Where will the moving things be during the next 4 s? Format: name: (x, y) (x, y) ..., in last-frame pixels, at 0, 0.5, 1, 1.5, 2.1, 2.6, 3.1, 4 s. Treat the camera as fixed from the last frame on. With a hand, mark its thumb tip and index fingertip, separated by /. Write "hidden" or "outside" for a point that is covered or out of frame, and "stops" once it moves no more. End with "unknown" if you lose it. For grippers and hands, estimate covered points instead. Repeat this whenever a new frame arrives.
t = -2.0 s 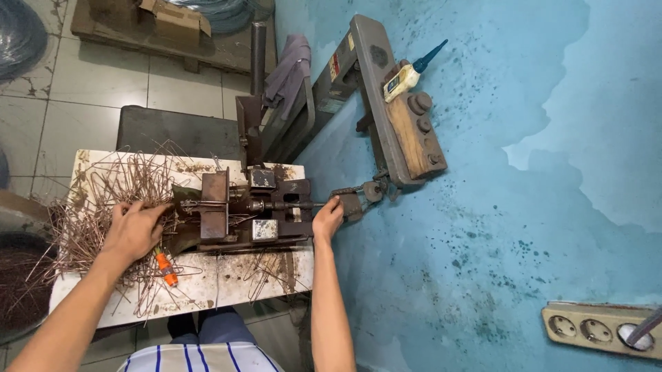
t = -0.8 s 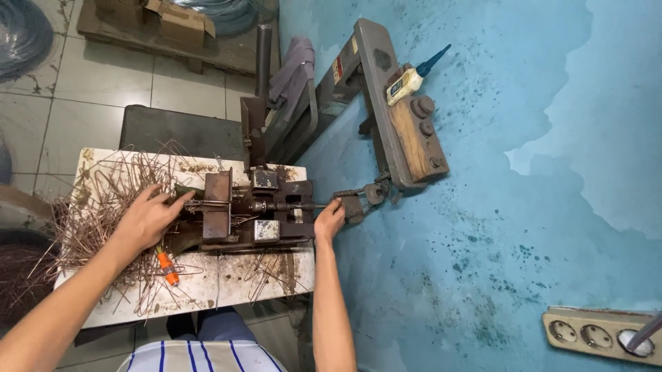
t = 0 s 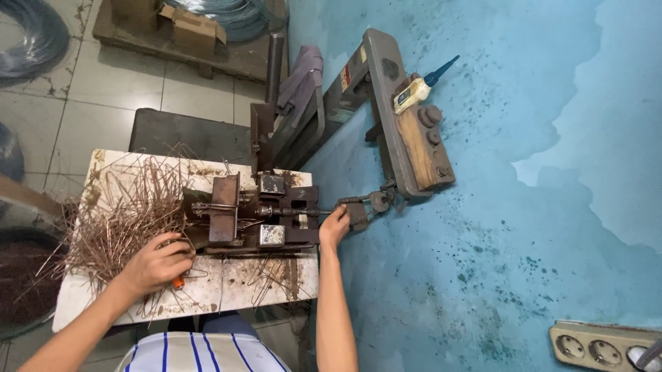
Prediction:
thin bent copper wire: (184, 251) (128, 209) (230, 198) (236, 207) (236, 208) (239, 210) (241, 211) hidden
left hand: (191, 269)/(192, 266) (134, 213)/(116, 222) (208, 200)/(186, 188) (215, 226)/(211, 199) (238, 241)/(231, 208) (243, 244)/(235, 209) (235, 244)/(233, 209) (239, 240)/(245, 204)
right hand: (345, 206)/(336, 208) (326, 200)/(330, 195) (252, 208)/(252, 205) (261, 209)/(261, 210) (264, 223)/(249, 213) (261, 230)/(248, 213) (209, 241)/(245, 220) (343, 209)/(355, 212)

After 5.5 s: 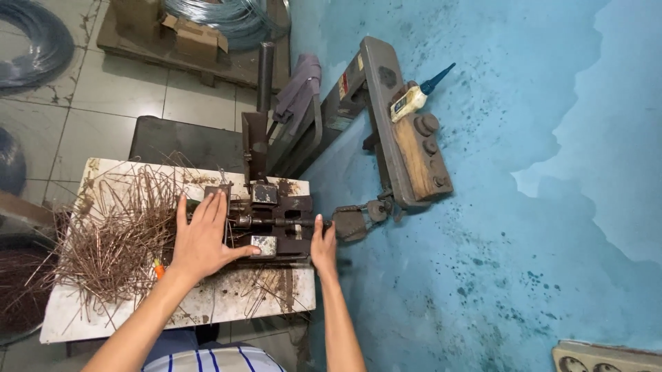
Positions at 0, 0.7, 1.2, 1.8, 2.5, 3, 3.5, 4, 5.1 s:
hinged metal clamp lever: (261, 114) (261, 114) (261, 114) (261, 114) (261, 114) (261, 114) (261, 114) (257, 115) (267, 241)
left hand: (264, 246)/(226, 197) (261, 251)/(225, 196) (259, 250)/(224, 196) (259, 251)/(224, 196) (260, 249)/(224, 195) (262, 247)/(225, 195) (262, 202)/(222, 177) (248, 116)/(258, 136) (252, 284)/(269, 222)
right hand: (319, 216)/(331, 224) (307, 217)/(328, 225) (304, 216)/(327, 225) (308, 214)/(314, 219) (303, 215)/(323, 222) (306, 212)/(326, 223) (307, 211)/(319, 218) (305, 214)/(317, 222) (307, 247)/(318, 227)

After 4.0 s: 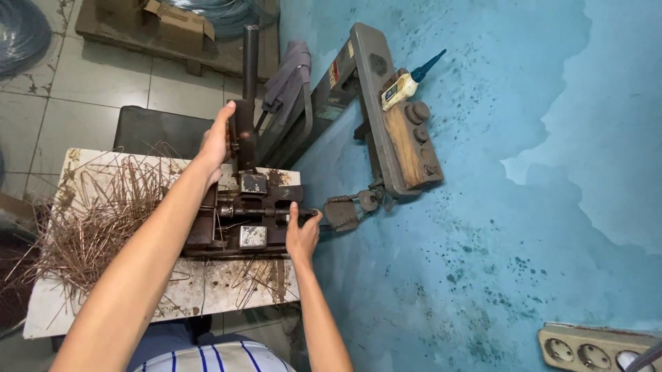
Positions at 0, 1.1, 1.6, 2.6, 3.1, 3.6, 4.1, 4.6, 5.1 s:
hinged metal clamp lever: (246, 102) (258, 232) (257, 227) stops
left hand: (237, 103)/(248, 124) (244, 275)/(260, 212) (278, 312)/(266, 298) (273, 301)/(266, 298) stops
right hand: (297, 205)/(309, 213) (300, 238)/(311, 218) (311, 275)/(321, 275) (324, 160)/(335, 149) (325, 274)/(323, 274) (345, 143)/(352, 153) (304, 262)/(317, 251) (355, 165)/(354, 158) (294, 258)/(309, 228)

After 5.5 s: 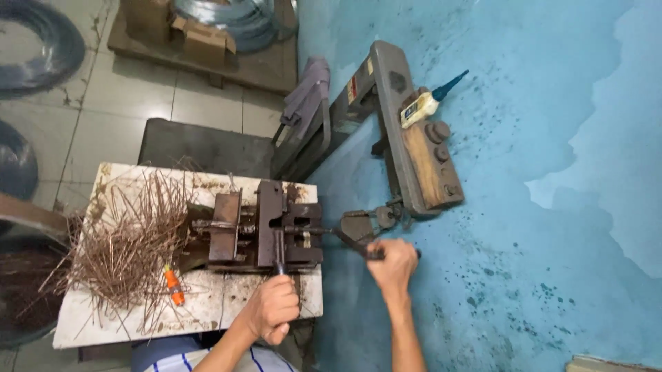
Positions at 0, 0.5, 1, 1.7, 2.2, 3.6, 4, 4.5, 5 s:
hinged metal clamp lever: (277, 242) (279, 242) (275, 243) (277, 241) (277, 241) (279, 144) (271, 124) stops
left hand: (290, 325)/(282, 321) (293, 323)/(284, 316) (287, 327)/(280, 318) (290, 322)/(283, 317) (292, 326)/(286, 319) (268, 150)/(277, 151) (260, 145)/(253, 153) (253, 206)/(247, 182) (240, 212)/(233, 186)
right hand: (378, 246)/(377, 259) (349, 186)/(351, 166) (333, 295)/(334, 287) (354, 176)/(357, 167) (324, 269)/(325, 253) (317, 266)/(318, 261) (338, 237)/(336, 242) (334, 226)/(322, 236) (334, 223)/(326, 238)

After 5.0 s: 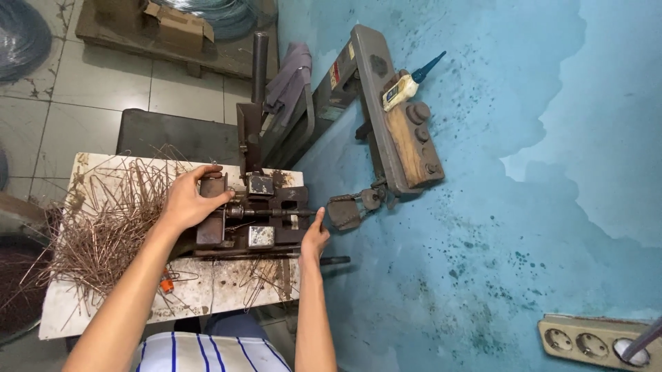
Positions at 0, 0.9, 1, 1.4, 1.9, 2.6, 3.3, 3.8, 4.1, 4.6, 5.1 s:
left hand: (226, 198)/(217, 171) (226, 197)/(214, 173) (224, 198)/(212, 173) (228, 198)/(215, 173) (231, 196)/(217, 173) (190, 184)/(208, 174) (187, 182)/(205, 173) (151, 216)/(129, 197) (146, 217)/(139, 211) (156, 228)/(146, 197) (151, 223)/(143, 239)
right hand: (320, 206)/(313, 222) (321, 208)/(311, 221) (322, 204)/(310, 219) (320, 207)/(315, 222) (334, 209)/(325, 225) (220, 232)/(235, 216) (213, 239)/(239, 223) (220, 241)/(241, 217) stops

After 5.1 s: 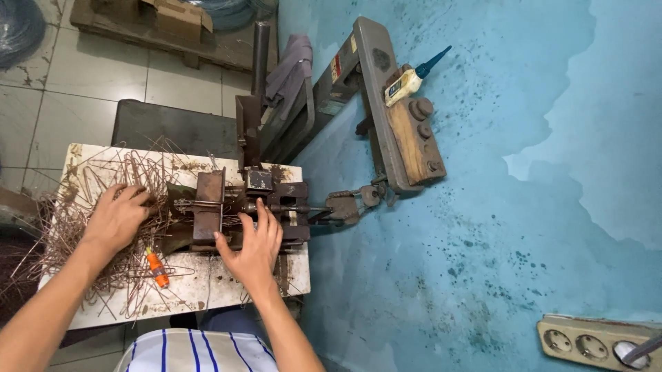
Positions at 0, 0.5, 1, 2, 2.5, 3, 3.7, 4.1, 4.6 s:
thin bent copper wire: hidden (136, 193) (165, 217) (239, 205) (237, 206) (232, 205) stops
left hand: (148, 216)/(139, 232) (118, 196)/(114, 185) (130, 217)/(124, 210) (219, 228)/(225, 204) (213, 232)/(215, 205) (214, 234)/(218, 205) (210, 233)/(220, 207) (229, 239)/(222, 208) (224, 232)/(222, 204)
right hand: (218, 234)/(237, 214) (229, 235)/(241, 215) (196, 238)/(201, 206) (263, 200)/(254, 206) (261, 210)/(259, 203) (261, 207)/(247, 199) (262, 217)/(242, 211) (255, 225)/(240, 216) (209, 272)/(232, 223)

